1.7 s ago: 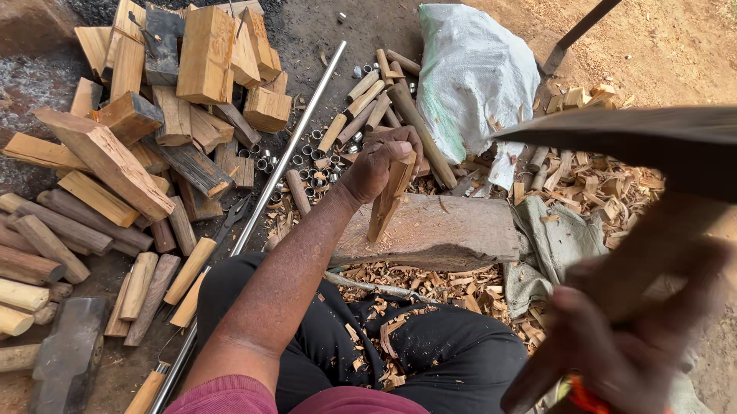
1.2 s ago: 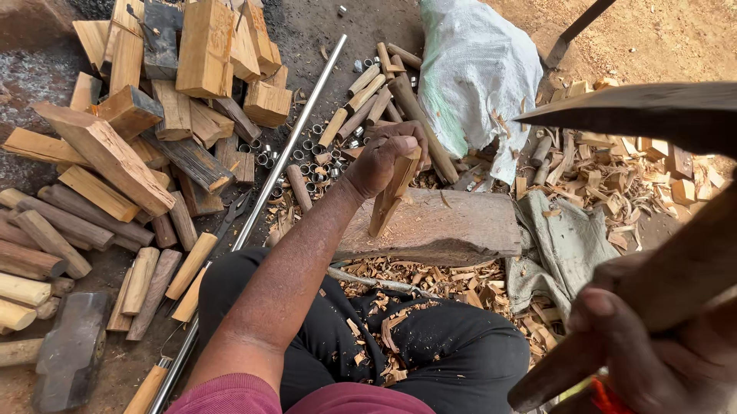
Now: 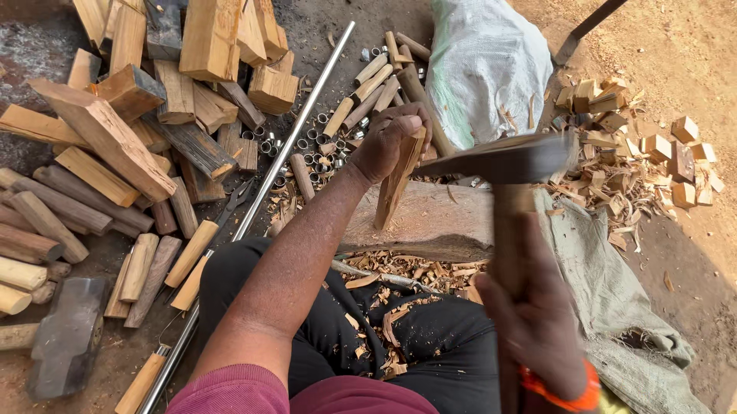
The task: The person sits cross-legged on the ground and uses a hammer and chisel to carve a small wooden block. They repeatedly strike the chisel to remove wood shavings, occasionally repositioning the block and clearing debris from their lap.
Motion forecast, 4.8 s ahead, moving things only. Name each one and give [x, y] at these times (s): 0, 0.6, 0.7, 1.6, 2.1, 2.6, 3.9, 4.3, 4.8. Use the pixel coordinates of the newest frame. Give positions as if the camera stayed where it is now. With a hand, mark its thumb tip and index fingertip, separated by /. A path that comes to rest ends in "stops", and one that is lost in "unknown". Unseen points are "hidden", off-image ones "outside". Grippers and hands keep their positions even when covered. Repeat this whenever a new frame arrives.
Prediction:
steel adze with wooden handle: [514, 230] [430, 240] [432, 236] [421, 248] [425, 249] [612, 228] [449, 219] [460, 223] [447, 222]
slender hewn wooden block: [398, 179] [396, 175] [394, 177] [386, 167] [389, 169] [391, 181] [391, 178] stops
left hand: [415, 120]/[424, 137] [411, 117]/[421, 135] [410, 117]/[421, 133] [394, 104]/[408, 121] [398, 105]/[408, 116] [408, 121]/[421, 141] [408, 119]/[420, 138] [406, 119]/[418, 138] [402, 116]/[414, 135]
right hand: [469, 279]/[514, 213] [433, 281]/[455, 213] [425, 282]/[442, 218] [422, 285]/[441, 224] [422, 291]/[436, 233] [538, 284]/[645, 219] [442, 266]/[467, 198] [444, 274]/[474, 201] [441, 270]/[470, 205]

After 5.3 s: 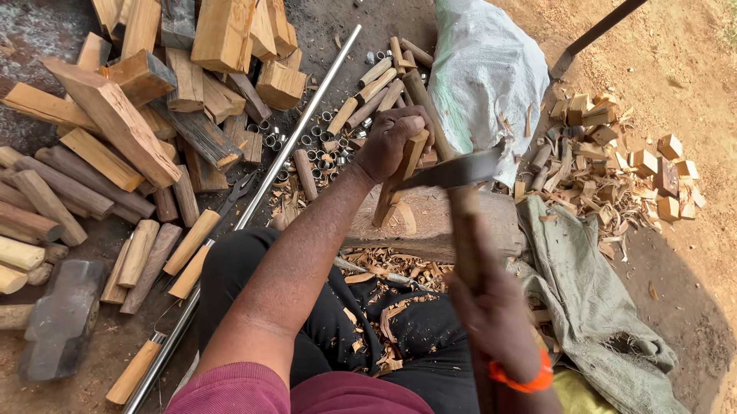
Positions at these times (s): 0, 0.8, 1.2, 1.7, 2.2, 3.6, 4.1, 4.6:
steel adze with wooden handle: [468, 228] [489, 230] [445, 242] [442, 240] [432, 252] [524, 216] [560, 219] [587, 221]
left hand: [417, 119]/[426, 139] [410, 112]/[419, 132] [403, 110]/[416, 127] [395, 108]/[408, 125] [396, 105]/[408, 121] [422, 118]/[430, 140] stops
right hand: [451, 278]/[490, 215] [464, 282]/[498, 221] [434, 286]/[455, 224] [429, 289]/[453, 230] [420, 291]/[434, 236] [481, 264]/[543, 194] [504, 265]/[585, 196] [509, 263]/[589, 192]

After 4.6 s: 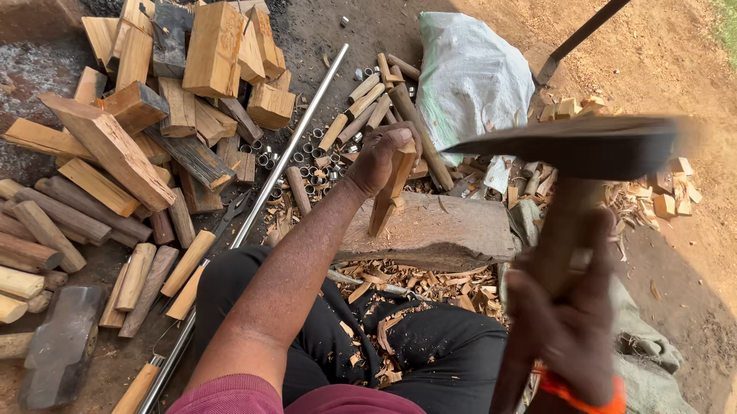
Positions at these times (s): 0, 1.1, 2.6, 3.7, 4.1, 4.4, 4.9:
steel adze with wooden handle: [567, 230] [450, 232] [452, 243] [415, 264] [517, 234] [449, 229] [491, 233]
left hand: [405, 134]/[415, 154] [405, 132]/[415, 152] [390, 121]/[403, 140] [386, 116]/[397, 128] [392, 127]/[406, 147] [401, 137]/[414, 158] [406, 138]/[417, 159]
right hand: [495, 275]/[566, 201] [463, 273]/[507, 199] [433, 290]/[459, 226] [410, 297]/[422, 240] [489, 292]/[540, 225] [456, 282]/[491, 218] [463, 279]/[502, 215]

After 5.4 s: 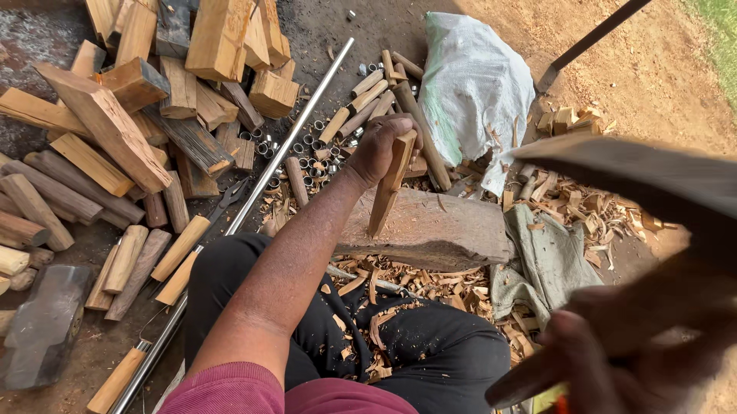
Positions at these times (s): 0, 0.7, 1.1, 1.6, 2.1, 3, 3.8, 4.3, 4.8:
steel adze with wooden handle: [674, 287] [488, 230] [546, 238] [563, 245] [558, 237] [544, 232] [427, 242] [427, 241] [419, 243]
left hand: [408, 122]/[418, 145] [425, 136]/[427, 158] [423, 133]/[427, 154] [420, 131]/[428, 152] [417, 129]/[425, 150] [423, 127]/[428, 149] [431, 129]/[433, 150] [418, 124]/[424, 147] [409, 122]/[418, 139]
right hand: [533, 303]/[554, 275] [478, 276]/[521, 229] [488, 279]/[548, 212] [492, 283]/[563, 223] [487, 278]/[555, 211] [492, 287]/[560, 224] [427, 282]/[441, 218] [425, 282]/[446, 221] [422, 282]/[439, 221]

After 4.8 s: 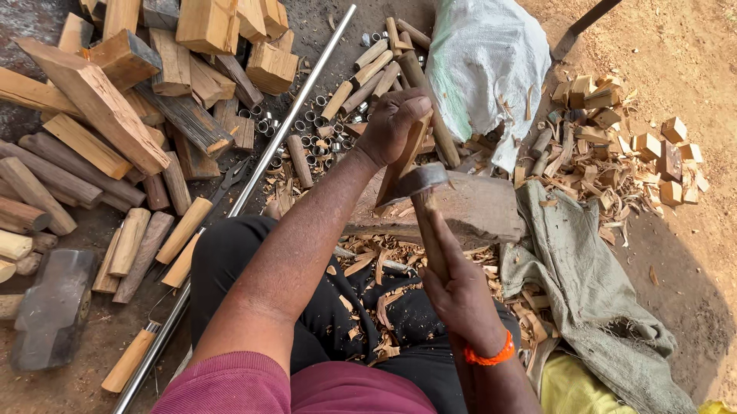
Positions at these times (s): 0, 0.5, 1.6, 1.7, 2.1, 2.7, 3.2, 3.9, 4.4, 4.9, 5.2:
steel adze with wooden handle: [432, 230] [421, 235] [452, 231] [477, 235] [459, 224] [466, 235] [431, 234] [513, 207] [464, 213] [479, 215] [455, 230]
slender hewn wooden block: [403, 162] [400, 158] [398, 160] [397, 161] [394, 166] [392, 151] [388, 148] [398, 164] [399, 164] [394, 160] [397, 157]
left hand: [425, 102]/[433, 120] [419, 94]/[429, 113] [412, 81]/[414, 103] [413, 78]/[406, 105] [415, 80]/[411, 103] [397, 84]/[411, 99] [389, 77]/[408, 101] [420, 106]/[426, 125] [415, 97]/[423, 116] [408, 92]/[418, 111] [410, 91]/[417, 110]
right hand: [433, 269]/[454, 207] [418, 272]/[437, 210] [438, 279]/[463, 222] [456, 281]/[488, 226] [441, 273]/[468, 214] [439, 277]/[466, 218] [423, 273]/[440, 212] [488, 266]/[542, 197] [454, 261]/[486, 202] [455, 266]/[494, 202] [451, 274]/[487, 212]

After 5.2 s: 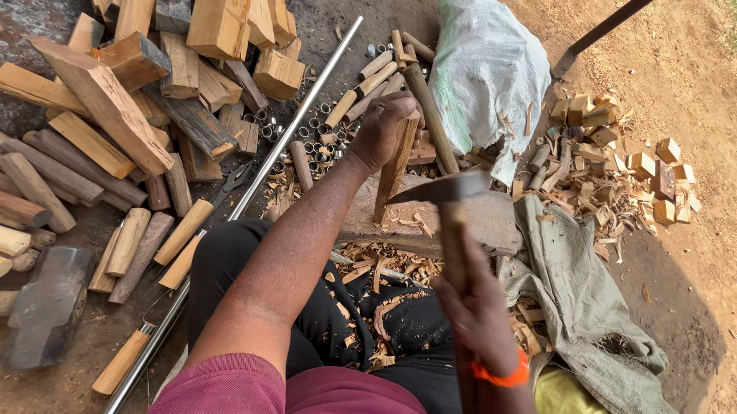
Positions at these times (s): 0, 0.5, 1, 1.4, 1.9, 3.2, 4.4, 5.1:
steel adze with wooden handle: [455, 241] [522, 223] [646, 256] [552, 229] [493, 234] [429, 241] [494, 227] [430, 243]
left hand: [410, 103]/[417, 121] [424, 122]/[428, 140] [423, 123]/[427, 141] [421, 117]/[427, 133] [415, 115]/[422, 128] [417, 105]/[423, 122] [412, 105]/[420, 123] [406, 101]/[418, 110]
right hand: [450, 285]/[487, 224] [484, 273]/[548, 205] [542, 298]/[656, 243] [488, 284]/[543, 220] [474, 294]/[512, 230] [422, 276]/[439, 213] [467, 281]/[507, 220] [422, 279]/[440, 220]

